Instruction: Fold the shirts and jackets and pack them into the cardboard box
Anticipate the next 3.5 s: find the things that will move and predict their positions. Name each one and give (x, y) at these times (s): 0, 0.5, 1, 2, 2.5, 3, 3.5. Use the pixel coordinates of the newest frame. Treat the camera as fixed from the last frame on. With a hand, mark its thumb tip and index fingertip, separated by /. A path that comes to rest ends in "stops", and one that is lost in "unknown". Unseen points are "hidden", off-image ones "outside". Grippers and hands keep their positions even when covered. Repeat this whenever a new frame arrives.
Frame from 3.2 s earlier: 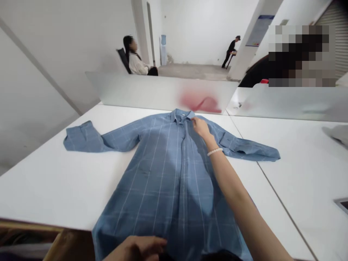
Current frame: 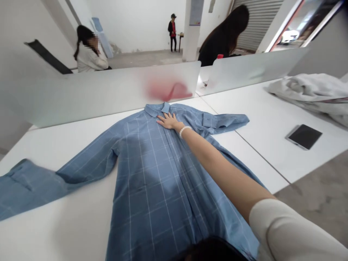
blue checked button-up shirt: (169, 178) (169, 178) (192, 174) (165, 157) (168, 166) (171, 170) (175, 175)
right hand: (157, 120)/(158, 116) (210, 126)/(212, 118) (300, 93)/(296, 101) (284, 128)/(280, 125) (282, 105)/(289, 99) unknown

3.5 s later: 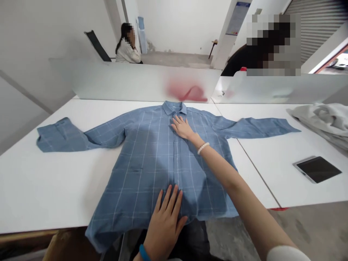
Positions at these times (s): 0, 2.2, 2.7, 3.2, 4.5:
blue checked button-up shirt: (170, 161) hidden (173, 162) (173, 161) (163, 153)
right hand: (172, 126)/(173, 120) (168, 124)/(167, 122) (192, 114)/(186, 112) (213, 121)/(210, 116) (264, 121)/(261, 114)

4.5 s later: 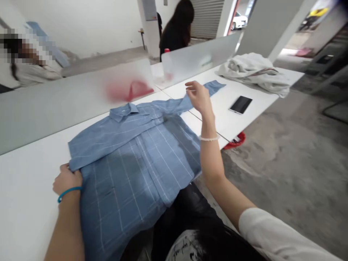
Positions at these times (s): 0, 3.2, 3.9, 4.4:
blue checked button-up shirt: (139, 159) (145, 156) (139, 164) (144, 157)
left hand: (79, 166)/(72, 166) (127, 211)/(117, 195) (117, 202)/(118, 191) (90, 154)/(95, 153)
right hand: (189, 90)/(185, 86) (180, 76)/(179, 62) (146, 139)/(141, 138) (166, 124)/(158, 118)

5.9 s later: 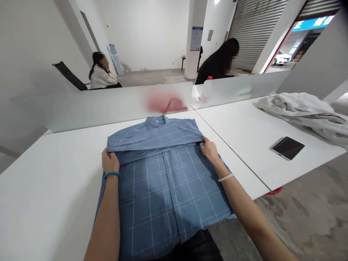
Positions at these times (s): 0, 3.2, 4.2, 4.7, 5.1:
blue checked button-up shirt: (166, 174) (161, 184) (158, 169) (166, 182) (166, 181)
left hand: (112, 153)/(108, 147) (49, 187)/(77, 175) (99, 203)/(95, 193) (128, 163)/(124, 157) unknown
right hand: (203, 143)/(202, 136) (243, 131)/(223, 136) (203, 161)/(202, 150) (206, 184)/(203, 170) (207, 185)/(203, 170)

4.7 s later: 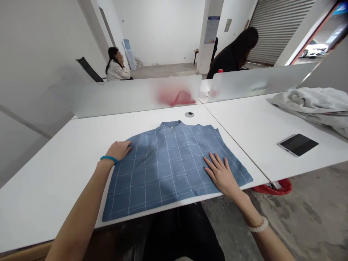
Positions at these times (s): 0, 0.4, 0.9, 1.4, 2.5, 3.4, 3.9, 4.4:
blue checked button-up shirt: (170, 165) (169, 163) (169, 159) (169, 159) (177, 173) (152, 177) (136, 179) (138, 182)
right hand: (205, 169)/(204, 157) (206, 170)/(204, 158) (168, 189)/(165, 174) (225, 167)/(226, 156) (248, 199)/(251, 189) unknown

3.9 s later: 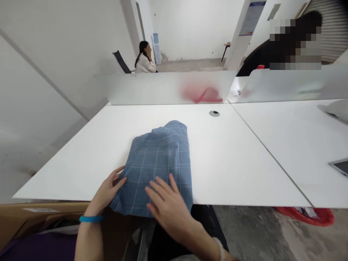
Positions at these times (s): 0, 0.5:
left hand: (128, 175)/(126, 166) (185, 141)/(181, 133)
right hand: (148, 208)/(144, 190) (168, 202)/(168, 181)

